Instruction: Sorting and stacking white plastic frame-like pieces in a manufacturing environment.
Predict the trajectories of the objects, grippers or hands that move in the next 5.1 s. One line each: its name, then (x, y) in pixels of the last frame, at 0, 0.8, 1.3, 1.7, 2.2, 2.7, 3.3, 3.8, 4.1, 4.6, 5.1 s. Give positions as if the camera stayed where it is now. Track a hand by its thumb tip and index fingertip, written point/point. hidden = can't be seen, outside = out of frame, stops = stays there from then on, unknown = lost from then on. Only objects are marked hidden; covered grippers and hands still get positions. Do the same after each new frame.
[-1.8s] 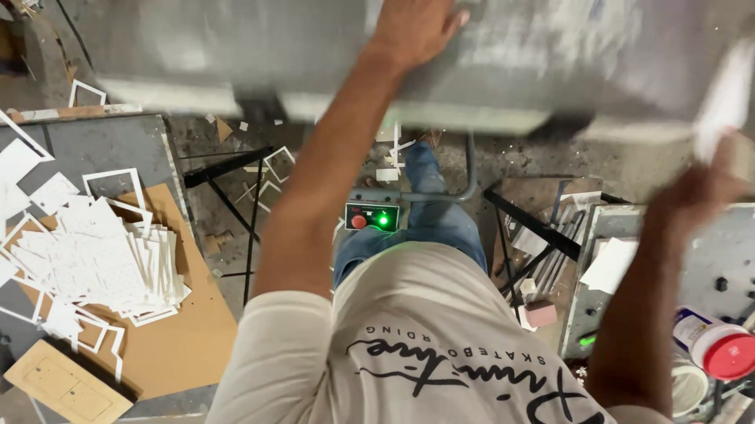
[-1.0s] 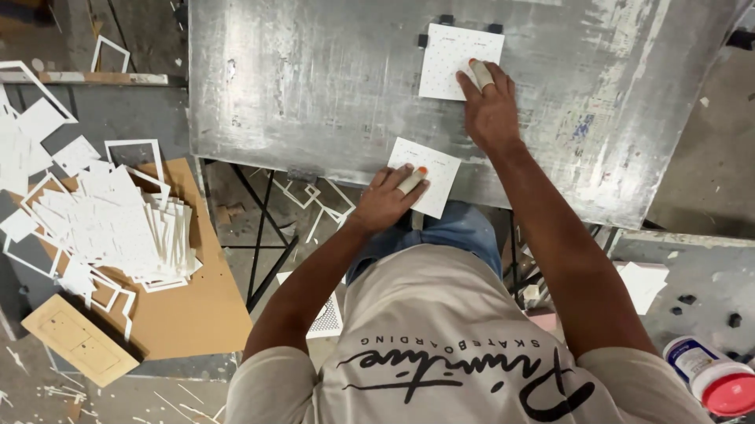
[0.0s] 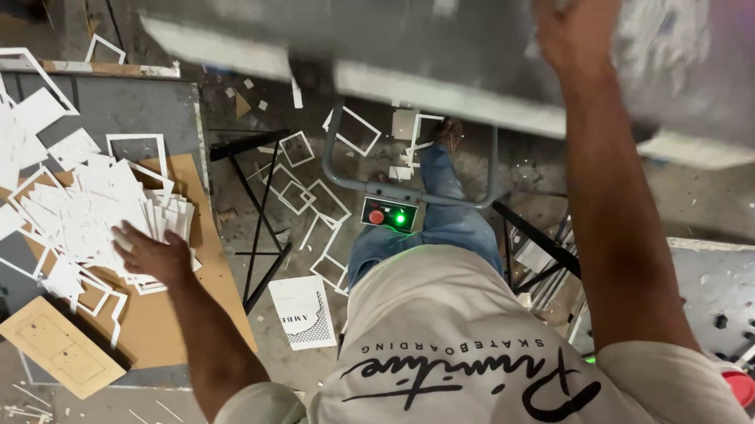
white square card: hidden hidden hidden hidden (464, 102) (380, 161) (115, 218) hidden hidden hidden hidden
white square card: hidden (634, 288) (665, 301) (613, 225) (509, 73) (475, 69) (474, 66) hidden hidden hidden hidden
left hand: (172, 234)/(125, 225) (323, 208)/(328, 192) (355, 181)/(356, 164) unknown
right hand: outside (602, 296)/(608, 304) (659, 315)/(656, 317) outside (520, 104)/(515, 83) (485, 104)/(473, 83) (461, 82)/(482, 41) (606, 98)/(640, 74) (579, 254)/(635, 260) (601, 293)/(613, 295) (609, 297)/(612, 301)

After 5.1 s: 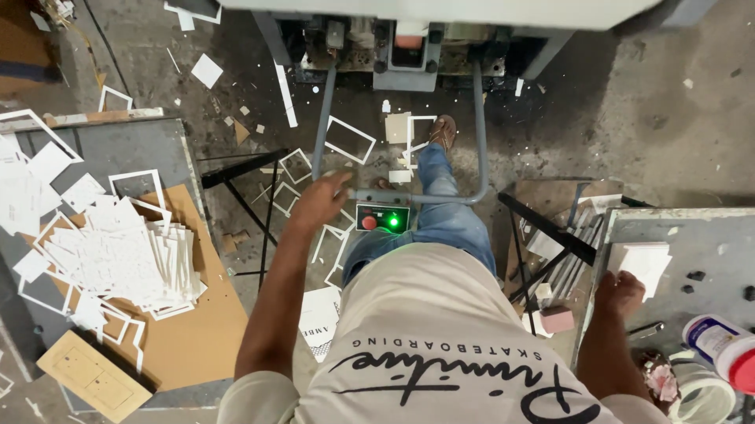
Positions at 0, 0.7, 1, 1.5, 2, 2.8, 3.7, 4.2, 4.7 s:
white square card: hidden (433, 86) (404, 164) (202, 169) (110, 248) hidden hidden hidden hidden
white square card: (641, 269) (614, 84) (427, 74) (390, 55) hidden hidden hidden (436, 53) (385, 155)
white square card: hidden hidden (627, 255) (627, 255) (638, 261) (651, 267) (748, 245) (643, 90) (430, 66)
left hand: (351, 190)/(350, 173) (461, 147)/(442, 90) (398, 189)/(412, 167) (215, 194)/(209, 173) (173, 245)/(129, 240) (320, 222)/(320, 205) (381, 127)/(393, 108) (466, 121)/(445, 64) (398, 189)/(409, 167)
right hand: (615, 274)/(619, 279) (625, 137)/(624, 117) (450, 113)/(440, 91) (430, 98)/(418, 71) (443, 2)/outside (607, 267)/(643, 276) (734, 257)/(745, 247) (655, 129)/(635, 131) (451, 103)/(439, 81)

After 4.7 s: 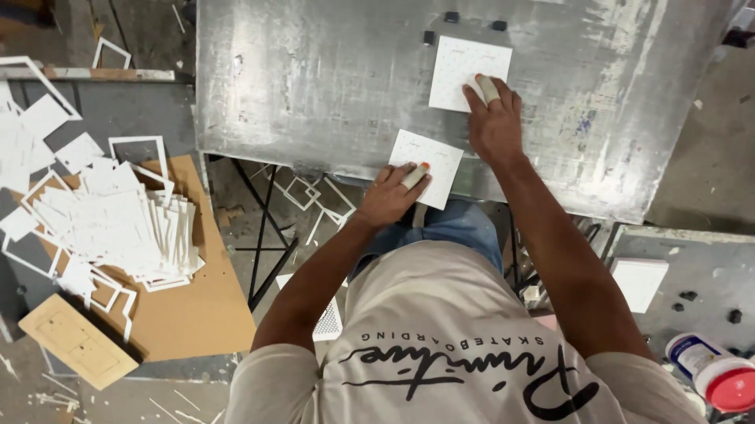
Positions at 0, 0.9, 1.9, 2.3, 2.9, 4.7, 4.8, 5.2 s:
white square card: (425, 168) (101, 219) hidden hidden hidden hidden hidden hidden
white square card: (470, 75) hidden hidden hidden (502, 62) hidden hidden hidden
white square card: (638, 284) hidden (654, 298) (649, 291) (746, 222) hidden hidden hidden
left hand: (412, 194)/(426, 172) (161, 231)/(107, 221) (329, 207)/(333, 188) (359, 198)/(361, 181) (496, 111)/(498, 59) (243, 212)/(207, 198) (280, 211)/(255, 192) (335, 220)/(330, 202)
right hand: (477, 112)/(468, 89) outside (614, 294)/(625, 300) (623, 293)/(627, 295) (740, 242)/(754, 230) unknown

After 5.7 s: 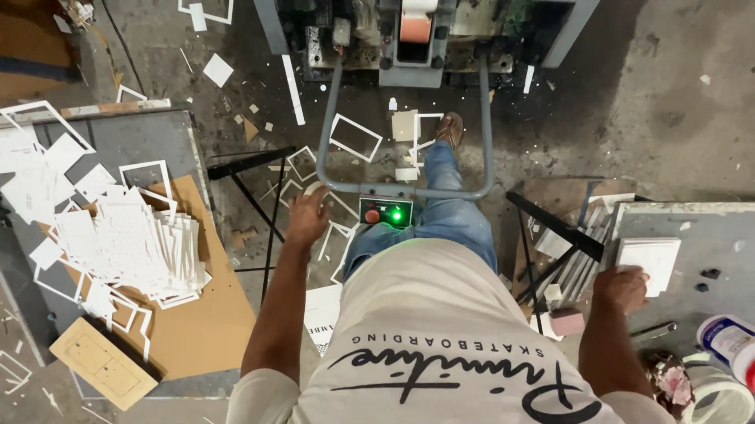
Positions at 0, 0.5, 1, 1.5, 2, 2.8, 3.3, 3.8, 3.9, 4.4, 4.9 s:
white square card: hidden hidden (433, 78) (381, 171) (128, 216) hidden hidden hidden hidden hidden hidden
white square card: (648, 264) (669, 264) (652, 137) (427, 76) (409, 64) hidden hidden hidden hidden (439, 65) (403, 169)
white square card: hidden hidden hidden (619, 266) (619, 266) (619, 266) (650, 274) (640, 270) (673, 266) (712, 173) (427, 84)
left hand: (330, 205)/(327, 187) (401, 142)/(415, 122) (460, 140)/(441, 81) (371, 194)/(385, 174) (144, 230)/(125, 219) (305, 232)/(297, 209) (322, 215)/(322, 196) (342, 199)/(345, 180) (365, 174)/(374, 153) (467, 127)/(447, 72) (407, 205)/(412, 173)
right hand: (622, 267)/(633, 273) (677, 272)/(681, 274) (679, 150)/(680, 132) (429, 109)/(422, 93) (417, 101)/(409, 76) (527, 165)/(565, 136) (617, 274)/(637, 283) (635, 276)/(639, 283) (686, 284)/(690, 287) (715, 200)/(735, 183) (457, 109)/(452, 99)

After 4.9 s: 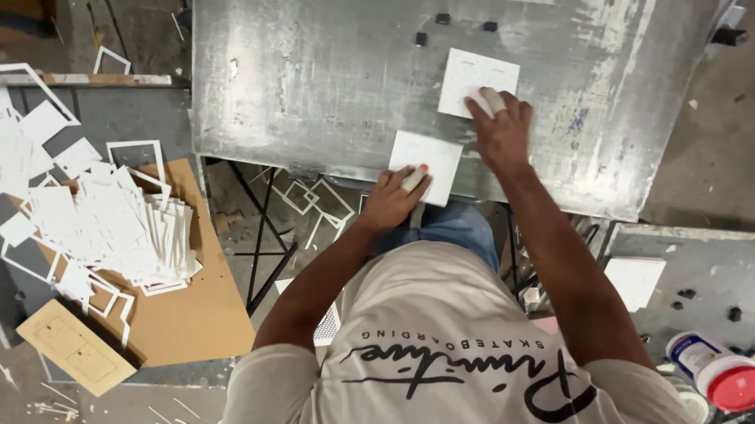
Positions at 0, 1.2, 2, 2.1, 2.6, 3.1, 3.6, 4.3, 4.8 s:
white square card: (478, 85) hidden hidden hidden hidden (476, 97) (266, 162) hidden hidden
white square card: (635, 283) hidden (638, 288) (638, 290) (727, 282) (678, 123) (467, 66) (458, 50) hidden
left hand: (418, 203)/(427, 171) (261, 217)/(241, 198) (331, 211)/(332, 195) (337, 209)/(338, 193) (457, 127)/(472, 101) (487, 153)/(477, 95) (268, 193)/(271, 164) (262, 231)/(239, 214) (335, 244)/(330, 230)
right hand: (481, 111)/(477, 100) (549, 40)/(581, 5) (614, 288)/(609, 297) (608, 287)/(608, 296) (720, 303)/(722, 306) (667, 176)/(662, 158) (464, 105)/(458, 77) (448, 77)/(473, 30) (580, 160)/(609, 141)

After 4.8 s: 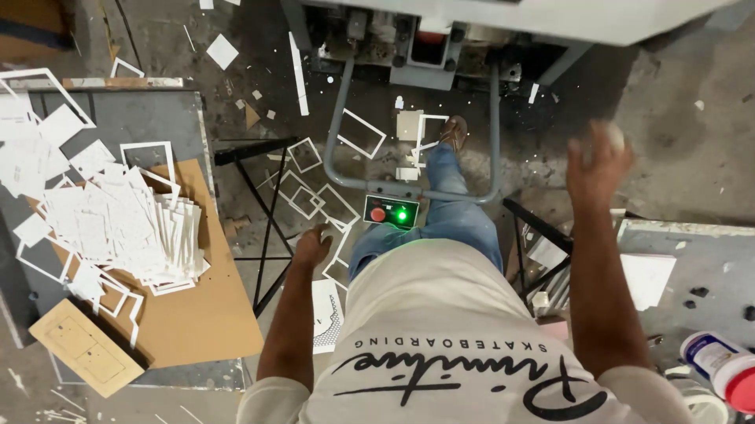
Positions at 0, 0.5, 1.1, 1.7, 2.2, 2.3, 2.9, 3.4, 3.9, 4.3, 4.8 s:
white square card: hidden hidden hidden (476, 36) (416, 157) (388, 157) (100, 205) hidden hidden hidden hidden
white square card: (646, 280) (651, 284) (689, 285) outside (492, 60) (469, 43) (441, 35) hidden hidden hidden hidden
white square card: hidden hidden hidden hidden (645, 259) (645, 259) (645, 259) (647, 269) (648, 276) (638, 286) (738, 272)
left hand: (330, 237)/(326, 223) (327, 216)/(325, 202) (355, 186)/(355, 170) (495, 80)/(494, 27) (416, 188)/(425, 153) (376, 177)/(388, 153) (172, 210)/(113, 202) (327, 223)/(319, 204) (323, 217)/(319, 205) (334, 212)/(333, 199) (392, 138)/(400, 117)
right hand: (573, 144)/(602, 123) (613, 283)/(643, 285) (693, 306)/(698, 305) (738, 210)/(739, 194) (497, 107)/(491, 80) (478, 94)/(470, 66) (444, 86)/(463, 40) outside (604, 265)/(651, 278) (608, 284)/(621, 291) (723, 294)/(736, 288)

